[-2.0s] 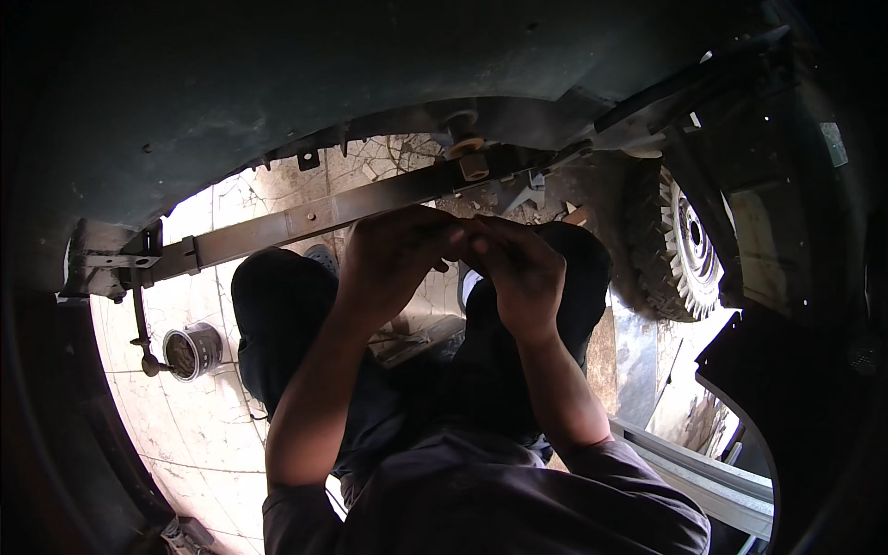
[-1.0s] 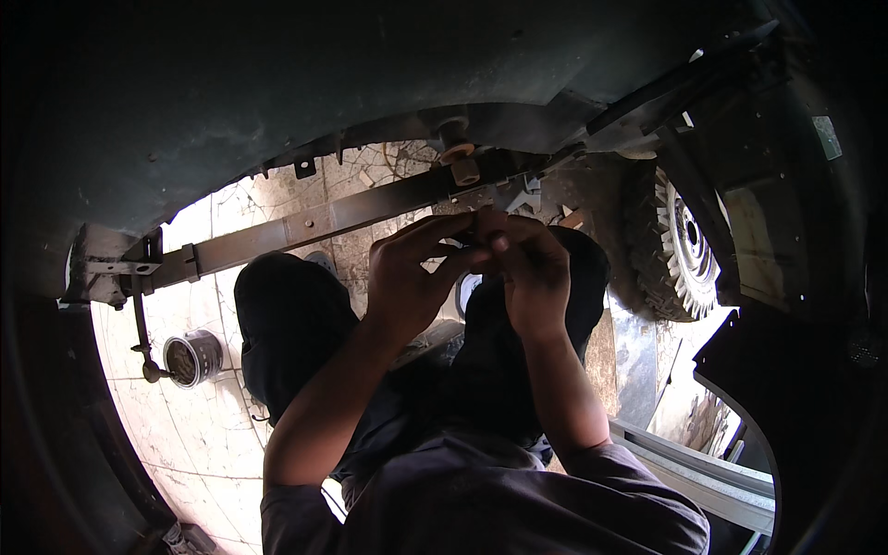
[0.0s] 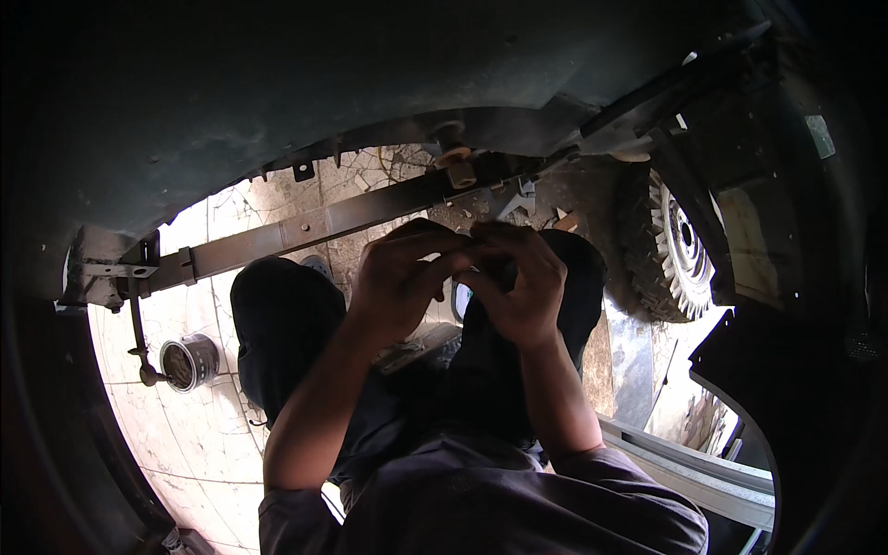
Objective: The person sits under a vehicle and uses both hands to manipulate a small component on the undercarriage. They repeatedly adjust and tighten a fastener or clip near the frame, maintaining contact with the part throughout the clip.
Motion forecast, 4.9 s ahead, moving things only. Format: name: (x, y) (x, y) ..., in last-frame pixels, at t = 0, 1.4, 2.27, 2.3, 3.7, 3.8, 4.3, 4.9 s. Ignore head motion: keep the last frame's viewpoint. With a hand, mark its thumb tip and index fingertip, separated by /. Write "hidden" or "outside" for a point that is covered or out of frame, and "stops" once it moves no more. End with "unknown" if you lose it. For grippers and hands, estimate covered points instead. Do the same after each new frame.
small piece of brown sandpaper: (469, 244) (480, 168) (484, 175) (487, 173) (486, 169) (483, 163) (491, 169) (493, 168)
left hand: (462, 257)/(466, 249) (453, 160)/(485, 177) (457, 165)/(489, 170) (458, 166)/(491, 167) (466, 167)/(484, 169) (461, 166)/(482, 168) (467, 169)/(486, 171) (471, 169)/(491, 172)
right hand: (464, 267)/(480, 233) (492, 179)/(496, 163) (504, 186)/(506, 165) (509, 186)/(512, 164) (496, 183)/(500, 166) (492, 172)/(496, 155) (500, 182)/(503, 163) (507, 178)/(507, 159)

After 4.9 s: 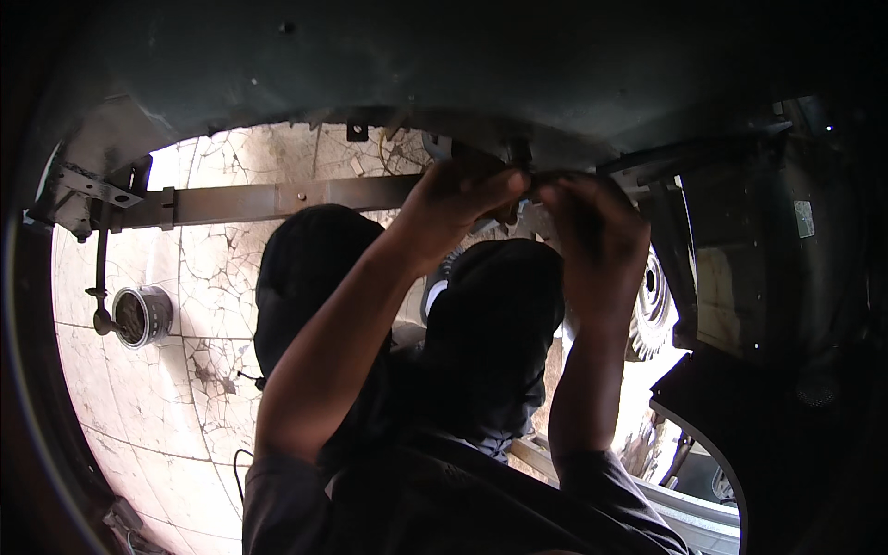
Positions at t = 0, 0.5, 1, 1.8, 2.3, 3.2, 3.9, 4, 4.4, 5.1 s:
small piece of brown sandpaper: (534, 180) (534, 183) (528, 177) (518, 181) (528, 183) (521, 234) (492, 231) (496, 233) (492, 236) (534, 174)
left hand: (518, 175)/(522, 183) (519, 179)/(523, 191) (515, 173)/(518, 184) (511, 170)/(526, 184) (509, 177)/(525, 184) (509, 242)/(507, 221) (491, 229)/(487, 219) (490, 231)/(489, 219) (488, 236)/(487, 226) (504, 167)/(527, 176)
right hand: (549, 192)/(554, 176) (550, 192)/(555, 179) (548, 185)/(552, 176) (577, 208)/(587, 189) (542, 194)/(549, 179) (542, 246)/(536, 215) (486, 255)/(494, 228) (487, 253)/(494, 229) (486, 250)/(487, 238) (554, 192)/(552, 172)

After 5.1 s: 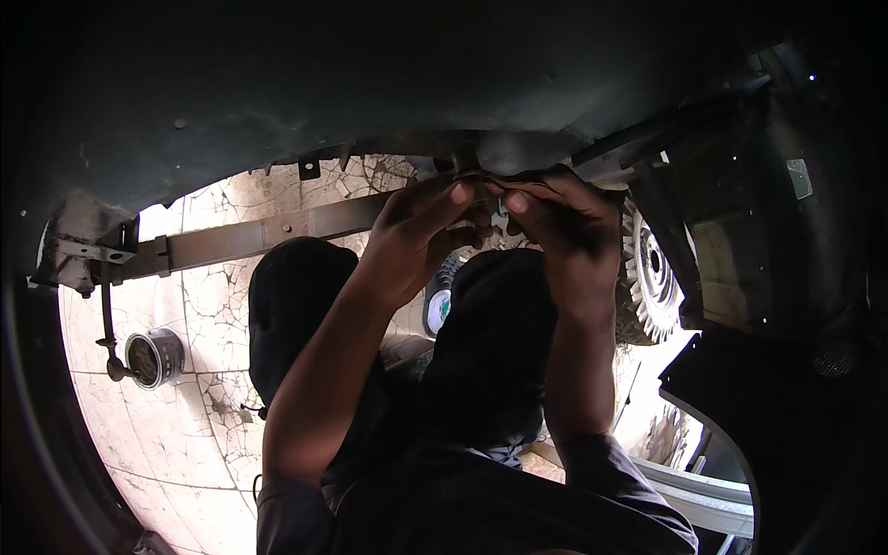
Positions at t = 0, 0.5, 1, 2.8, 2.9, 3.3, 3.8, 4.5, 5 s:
left hand: (460, 181)/(491, 184) (459, 185)/(488, 193) (462, 180)/(483, 189) (458, 186)/(478, 199) (461, 189)/(481, 199) (466, 185)/(485, 193) (464, 187)/(484, 196) (462, 181)/(483, 190) (461, 182)/(480, 185)

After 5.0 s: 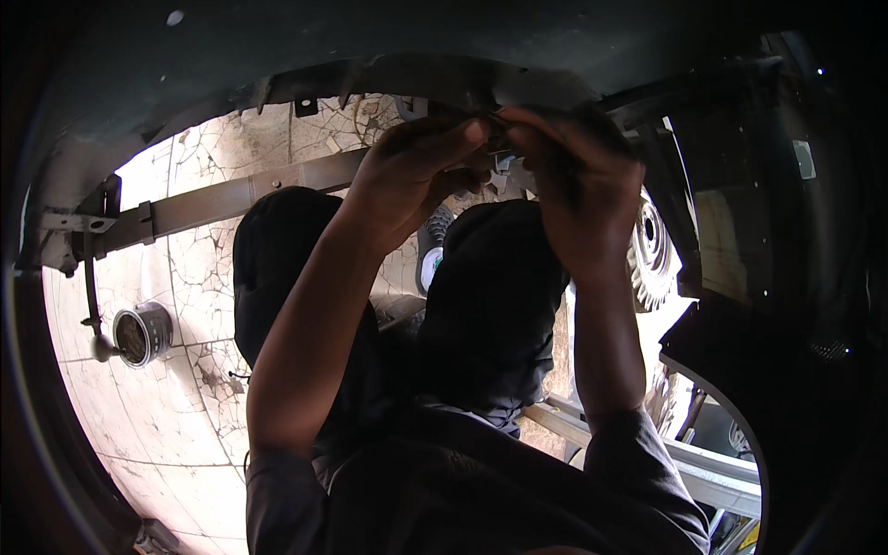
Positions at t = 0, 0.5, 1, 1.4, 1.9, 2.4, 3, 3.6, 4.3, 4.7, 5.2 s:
small piece of brown sandpaper: (502, 118) (516, 117) (479, 203) (480, 194) (482, 206) (470, 236) (469, 253) (482, 235) (470, 257) (476, 248) (459, 254)
left hand: (477, 126)/(494, 133) (476, 127)/(493, 133) (477, 129)/(491, 131) (466, 194)/(459, 182) (463, 209)/(463, 198) (464, 220)/(465, 205) (464, 229)/(458, 224) (454, 235)/(452, 219) (458, 250)/(459, 234) (444, 263)/(467, 252) (439, 286)/(458, 268)
right hand: (525, 140)/(518, 114) (529, 141)/(523, 114) (510, 210)/(506, 192) (481, 214)/(479, 192) (481, 222)/(476, 204) (478, 226)/(486, 208) (482, 238)/(475, 226) (464, 249)/(471, 211) (468, 257)/(469, 236) (495, 252)/(444, 250) (469, 261)/(439, 249)

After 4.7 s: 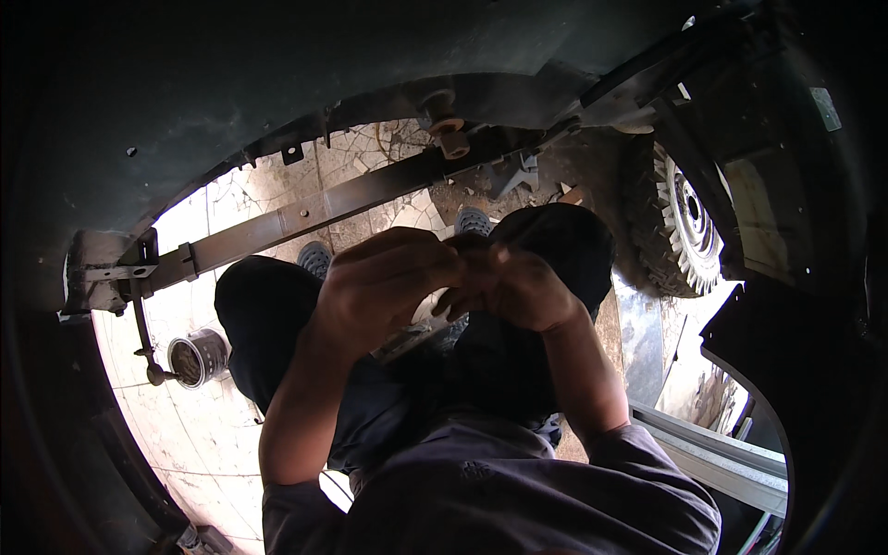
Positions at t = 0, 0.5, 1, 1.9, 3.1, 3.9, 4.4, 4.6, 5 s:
small piece of brown sandpaper: (472, 257) (458, 264) (470, 248) (488, 258) (483, 131) (479, 131) (478, 125) (481, 129) (475, 135)
left hand: (440, 276)/(458, 263) (439, 298)/(451, 280) (454, 261)/(451, 248) (470, 268)/(470, 251) (442, 130)/(482, 143) (446, 138)/(481, 153) (442, 130)/(477, 144) (444, 131)/(479, 144) (443, 136)/(474, 152)
right hand: (490, 258)/(447, 261) (470, 270)/(444, 260) (466, 274)/(465, 255) (486, 280)/(483, 268) (492, 152)/(491, 130) (500, 149)/(489, 133) (502, 140)/(487, 122) (504, 147)/(490, 128) (496, 149)/(489, 132)

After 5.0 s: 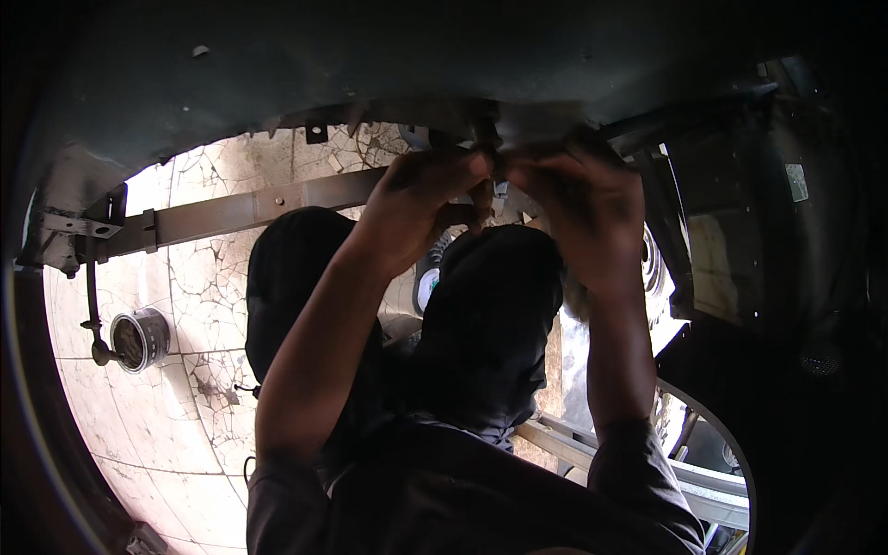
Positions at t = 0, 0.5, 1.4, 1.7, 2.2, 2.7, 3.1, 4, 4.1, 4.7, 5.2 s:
right hand: (521, 176)/(519, 160) (517, 169)/(515, 155) (517, 175)/(519, 157) (522, 171)/(522, 155) (528, 179)/(533, 152) (519, 165)/(519, 141) (522, 173)/(522, 149) (526, 159)/(520, 146) (527, 170)/(521, 158) stops

